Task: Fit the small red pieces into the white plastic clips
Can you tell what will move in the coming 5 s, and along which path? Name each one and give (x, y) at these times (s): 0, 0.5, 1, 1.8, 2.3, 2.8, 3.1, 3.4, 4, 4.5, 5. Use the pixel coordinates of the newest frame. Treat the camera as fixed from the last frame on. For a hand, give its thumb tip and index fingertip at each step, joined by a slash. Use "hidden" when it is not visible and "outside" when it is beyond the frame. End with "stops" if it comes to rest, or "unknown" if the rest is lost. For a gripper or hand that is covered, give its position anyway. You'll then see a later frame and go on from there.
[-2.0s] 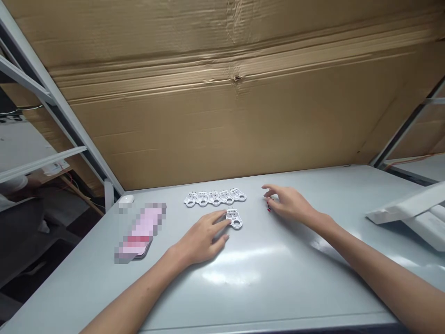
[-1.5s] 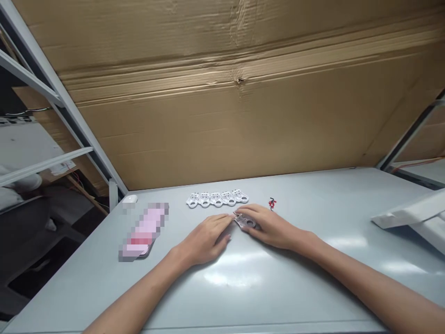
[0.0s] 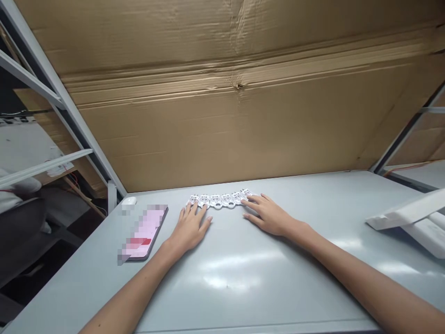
left hand: (210, 218)/(207, 206) (216, 220)/(213, 207) (218, 221)/(214, 208) (225, 228)/(225, 211) (220, 225)/(219, 208) (213, 219)/(207, 206) (213, 220)/(208, 207) (210, 218)/(204, 204) (205, 218)/(201, 204) (204, 217)/(199, 205) (198, 212)/(194, 204)
right hand: (245, 214)/(240, 205) (246, 217)/(242, 205) (237, 230)/(230, 209) (236, 226)/(233, 206) (238, 227)/(233, 206) (241, 222)/(238, 204) (241, 223)/(237, 204) (241, 222)/(238, 202) (249, 215)/(245, 201) (270, 196)/(268, 202) (272, 202)/(272, 206)

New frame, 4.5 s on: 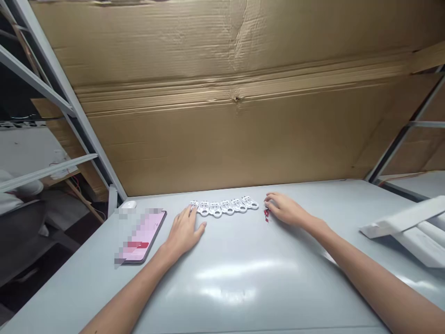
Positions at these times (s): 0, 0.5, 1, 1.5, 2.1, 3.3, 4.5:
white plastic clip: (194, 206) (191, 208) (191, 210) (192, 209) (223, 233) (222, 229) (228, 227)
left hand: (202, 222)/(197, 209) (196, 217)/(193, 209) (194, 213)/(193, 210) (194, 214)/(194, 204) (224, 243)/(226, 220) (222, 236)/(224, 224) (222, 242)/(230, 232)
right hand: (267, 203)/(265, 209) (269, 208)/(269, 212) (271, 208)/(269, 210) (273, 204)/(268, 205) (254, 200)/(251, 200) (272, 202)/(266, 197) (247, 214)/(244, 211)

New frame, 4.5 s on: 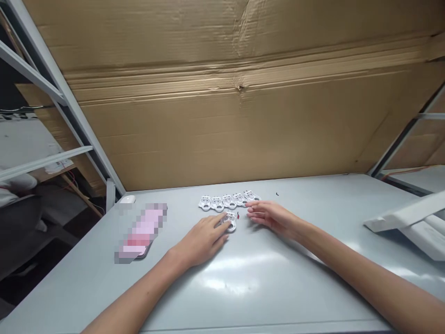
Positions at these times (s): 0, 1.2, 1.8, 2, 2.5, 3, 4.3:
small red piece: hidden hidden hidden hidden (246, 206) (245, 205) (239, 216)
left hand: (224, 237)/(233, 226) (224, 234)/(228, 226) (224, 238)/(227, 224) (229, 245)/(231, 224) (233, 246)/(234, 222) (232, 249)/(236, 226) (234, 251)/(237, 225)
right hand: (250, 208)/(246, 205) (247, 206)/(243, 203) (252, 209)/(248, 201) (251, 208)/(246, 203) (246, 205)/(244, 211) (248, 206)/(244, 209) (241, 219)/(236, 221)

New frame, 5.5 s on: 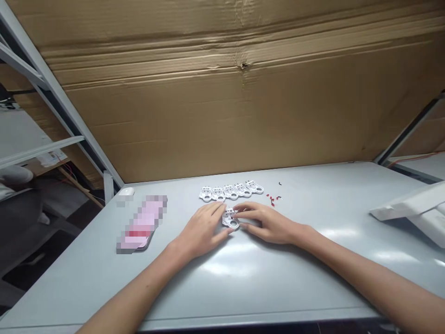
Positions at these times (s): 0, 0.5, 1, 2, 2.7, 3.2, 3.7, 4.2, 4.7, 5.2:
white plastic clip: (231, 219) (199, 214) (192, 193) stops
white plastic clip: (206, 194) (206, 194) (206, 194) (208, 202) (215, 213) (219, 215) stops
left hand: (233, 230)/(231, 210) (204, 220)/(202, 215) (194, 199)/(193, 190) (210, 209)/(213, 201) (215, 219)/(221, 214) (221, 223)/(227, 217) (220, 223)/(227, 218) stops
right hand: (244, 226)/(230, 220) (244, 220)/(233, 218) (243, 221)/(233, 220) (268, 195)/(265, 199) (252, 203)/(247, 197) (250, 211)/(242, 198) (247, 211)/(240, 204) (246, 207)/(238, 205) (247, 212)/(238, 204) (243, 209)/(236, 209)

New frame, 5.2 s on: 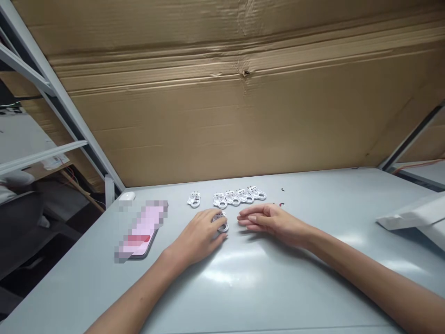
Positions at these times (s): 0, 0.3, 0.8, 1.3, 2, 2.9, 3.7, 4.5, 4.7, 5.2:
white plastic clip: (222, 223) (222, 224) (224, 225) (230, 225) (237, 227) (237, 226) (215, 220) (208, 208) (207, 208) (208, 200)
left hand: (224, 234)/(229, 228) (225, 234)/(229, 227) (227, 233)/(234, 225) (232, 237)/(229, 215) (241, 238)/(238, 221) (233, 233)/(235, 219) (218, 226)/(221, 222) (211, 214)/(213, 206) (209, 214)/(211, 213) (211, 207)/(210, 200)
right hand: (247, 216)/(239, 216) (245, 215)/(240, 220) (244, 214)/(244, 223) (245, 213)/(240, 216) (242, 222)/(236, 223) (250, 236)/(234, 227) (244, 243)/(230, 222) (245, 244)/(233, 232) stops

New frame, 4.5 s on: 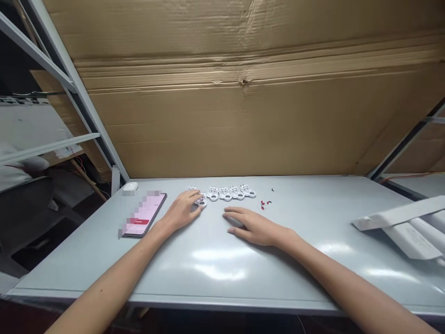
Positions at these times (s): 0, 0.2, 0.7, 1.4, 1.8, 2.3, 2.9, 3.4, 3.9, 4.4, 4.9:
white plastic clip: (213, 193) (213, 193) (213, 193) (213, 193) (214, 199) (218, 204) (218, 205) (217, 206) (219, 206) (222, 207) (226, 209)
left hand: (204, 205)/(206, 199) (202, 205)/(204, 205) (204, 200)/(204, 194) (212, 209)/(211, 195) (217, 218)/(220, 206) (218, 223)/(224, 214) (219, 224)/(225, 215) (217, 222)/(224, 216) (216, 221)/(221, 211) (218, 227)/(223, 210) (220, 233)/(228, 214)
right hand: (229, 230)/(221, 221) (230, 231)/(222, 222) (229, 230)/(222, 223) (269, 200)/(264, 201) (262, 202)/(266, 206) (265, 203)/(263, 206) (263, 199)/(260, 201) (259, 196)/(256, 198) (246, 191)/(243, 195) (246, 196)/(243, 193) (241, 200)/(238, 197)

